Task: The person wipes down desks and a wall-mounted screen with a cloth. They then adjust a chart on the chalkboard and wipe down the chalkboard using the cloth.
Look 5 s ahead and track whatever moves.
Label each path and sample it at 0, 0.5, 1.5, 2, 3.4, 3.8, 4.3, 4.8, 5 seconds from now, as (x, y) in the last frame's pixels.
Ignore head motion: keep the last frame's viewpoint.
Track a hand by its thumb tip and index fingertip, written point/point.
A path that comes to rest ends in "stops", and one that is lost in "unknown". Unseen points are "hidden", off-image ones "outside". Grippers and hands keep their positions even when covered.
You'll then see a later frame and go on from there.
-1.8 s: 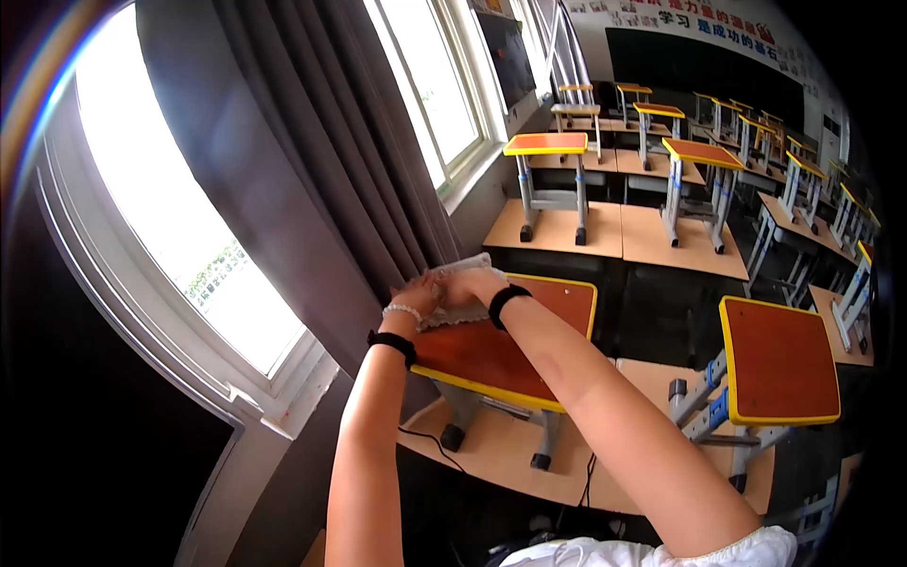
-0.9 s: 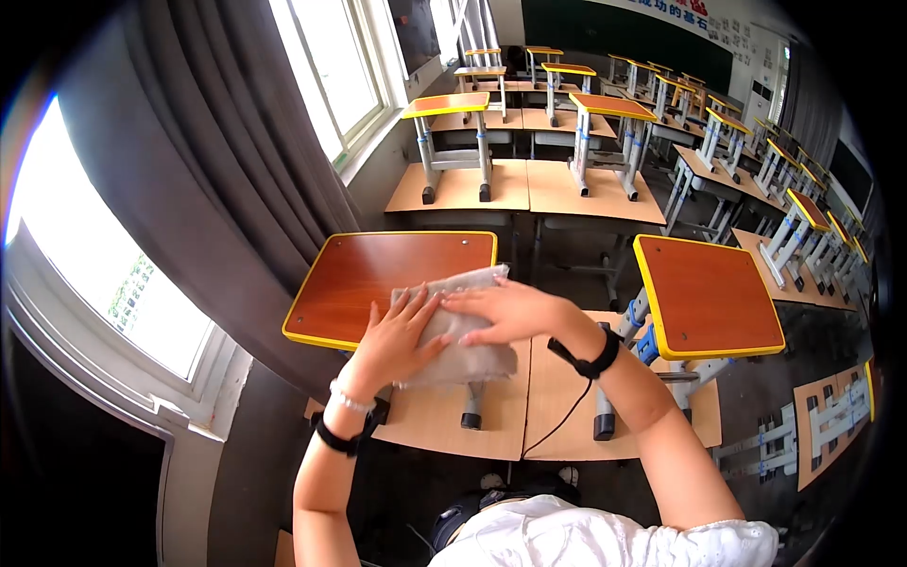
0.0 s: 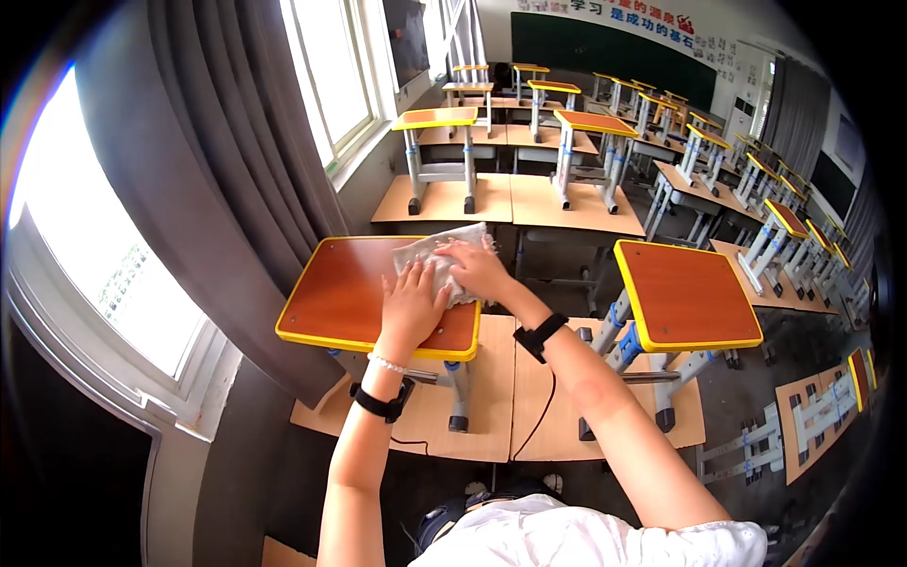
white cleaning cloth: (444, 262) (442, 299) (444, 316) (444, 317) (462, 360) (467, 379) (507, 410) (496, 448) (488, 452)
left hand: (446, 289)/(430, 263) (451, 344)/(433, 311) (462, 373)/(433, 321) (441, 363)/(432, 328) (456, 408)/(460, 373) (458, 423)/(469, 386) (490, 444)/(504, 406) (470, 469)/(486, 451) (460, 474)/(478, 458)
right hand: (452, 270)/(440, 252) (465, 323)/(446, 298) (452, 345)/(445, 311) (452, 352)/(448, 317) (471, 398)/(490, 349) (477, 412)/(483, 382) (514, 439)/(524, 418) (507, 476)/(501, 443) (498, 482)/(491, 448)

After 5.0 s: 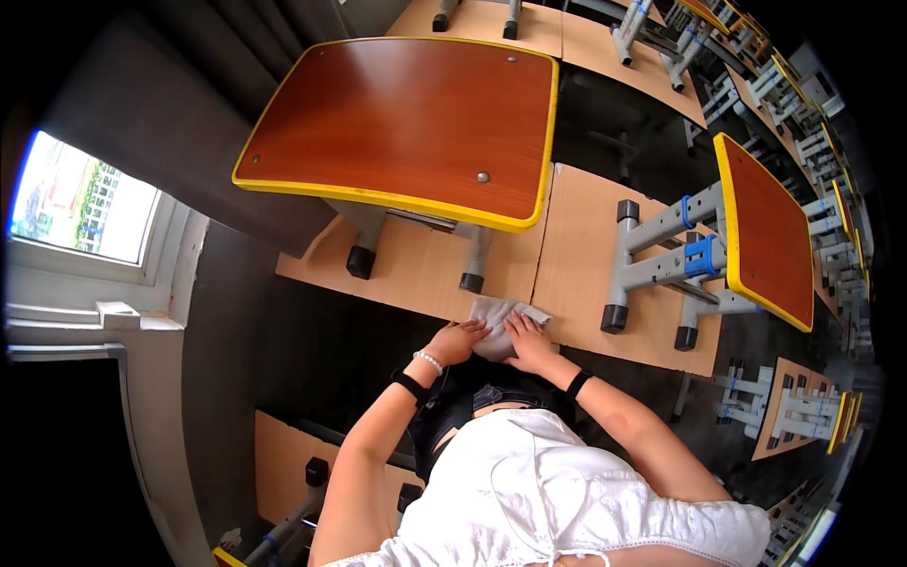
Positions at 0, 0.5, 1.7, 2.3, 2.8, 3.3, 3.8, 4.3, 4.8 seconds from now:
white cleaning cloth: (502, 325) (441, 316) (483, 350) (448, 408) (393, 443) (343, 465) (283, 432) (276, 419) (261, 411)
left hand: (467, 347)/(489, 330) (409, 333)/(425, 312) (484, 375)/(487, 356) (461, 421)/(460, 407) (391, 453)/(389, 441) (348, 475)/(340, 464) (287, 441)/(284, 435) (283, 429)/(278, 421) (263, 422)/(261, 414)
right hand: (508, 361)/(506, 320) (452, 357)/(444, 317) (511, 356)/(497, 345) (484, 420)/(469, 407) (368, 400)/(358, 388) (172, 332)/(164, 314) (105, 325)/(92, 308) stops

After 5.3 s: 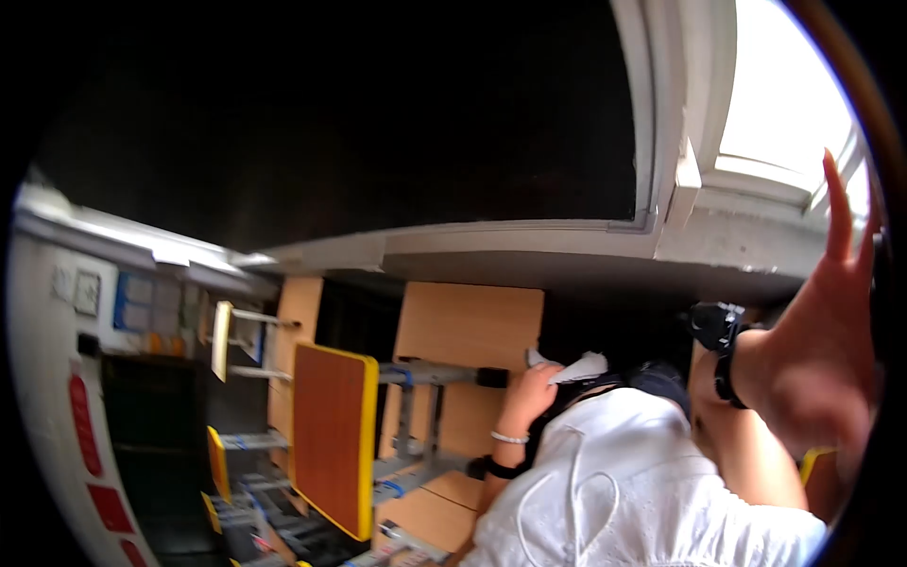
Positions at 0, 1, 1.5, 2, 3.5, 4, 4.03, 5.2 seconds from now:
white cleaning cloth: (570, 370) (564, 374) (561, 377) (598, 348) (610, 250) (609, 255) (606, 258) (580, 229)

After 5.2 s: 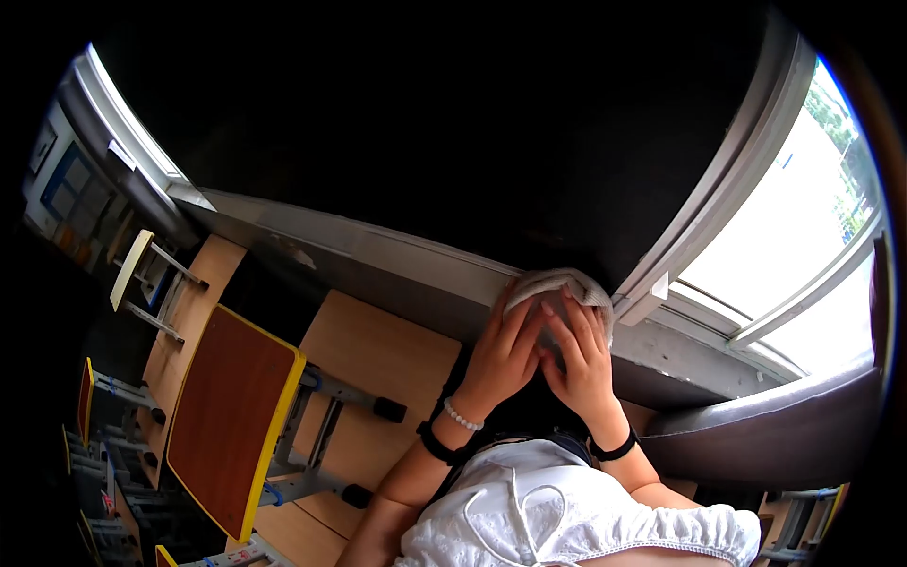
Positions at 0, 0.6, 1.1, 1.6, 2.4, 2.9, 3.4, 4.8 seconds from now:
white cleaning cloth: (561, 301) (414, 208) (434, 236) (363, 213) hidden (403, 184) (366, 179) (223, 479)
left hand: (534, 340)/(544, 309) (386, 239)/(360, 208) (404, 279)/(399, 242) (339, 265)/(328, 232) (439, 37)/(433, 57) (319, 190)/(319, 163) (331, 161)/(276, 131) (214, 498)/(195, 491)
right hand: (548, 349)/(548, 309) (377, 234)/(355, 194) (426, 268)/(416, 219) (347, 256)/(326, 211) (481, 35)/outside (333, 206)/(318, 152) (380, 321)/(362, 269) (260, 348)/(282, 324)

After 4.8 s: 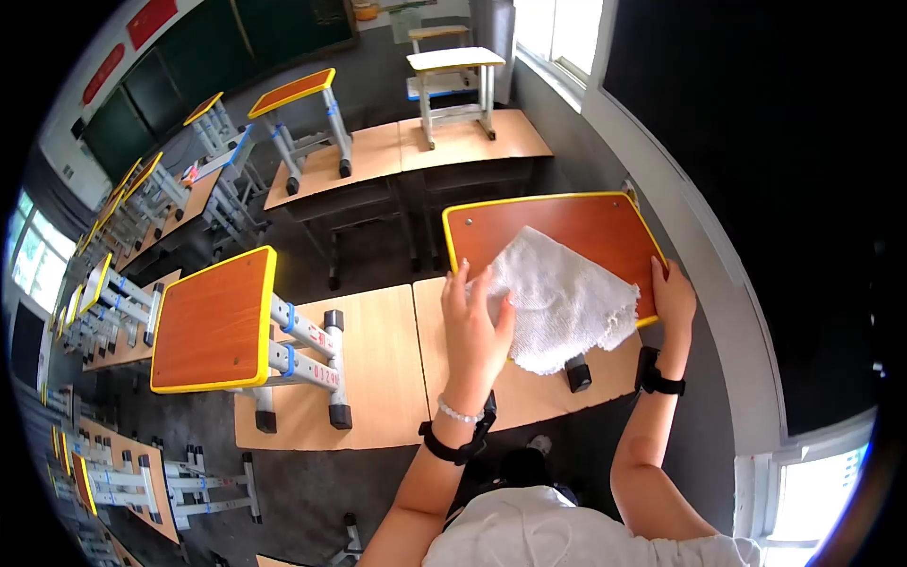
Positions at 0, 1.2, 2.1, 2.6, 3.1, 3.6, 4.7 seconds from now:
white cleaning cloth: (557, 299) (564, 293) (558, 300) (636, 300) (581, 291) (575, 305) (587, 294)
left hand: (506, 298)/(485, 271) (500, 282)/(509, 255) (499, 245)/(495, 243) (674, 75)/(595, 87) (528, 363)/(551, 312) (505, 363)/(546, 346) (537, 353)/(546, 325)
right hand: (655, 259)/(664, 262) (594, 267)/(582, 275) (613, 257)/(595, 263) (781, 189)/(723, 190) (637, 268)/(637, 248) (616, 364)/(607, 353) (632, 339)/(635, 324)

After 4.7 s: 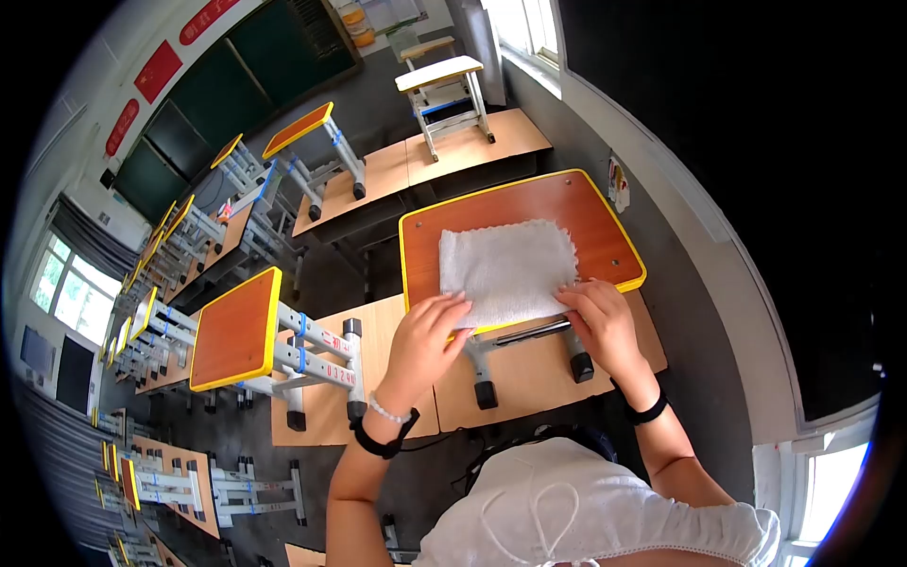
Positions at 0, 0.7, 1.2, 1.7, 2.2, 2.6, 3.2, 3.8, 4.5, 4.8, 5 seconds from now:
white cleaning cloth: (509, 272) (532, 275) (499, 298) (488, 300) (397, 327) (267, 483) (235, 538) (177, 471) (179, 418) (186, 379) (195, 334)
left hand: (467, 333)/(468, 305) (518, 296)/(507, 256) (492, 353)/(491, 300) (488, 349)/(481, 305) (402, 384)/(382, 349) (273, 497)/(254, 480) (237, 543)/(228, 536) (181, 481)/(175, 474) (177, 423)/(178, 413) (183, 381)/(187, 374) (188, 337)/(192, 331)
right hand: (574, 314)/(566, 297) (544, 289)/(539, 243) (532, 338)/(502, 297) (518, 336)/(490, 306) (410, 363)/(391, 344) (281, 487)/(262, 477) (240, 533)/(232, 532) (180, 472)/(177, 469) (181, 419)/(183, 413) (189, 384)/(194, 379) (197, 338)/(202, 334)

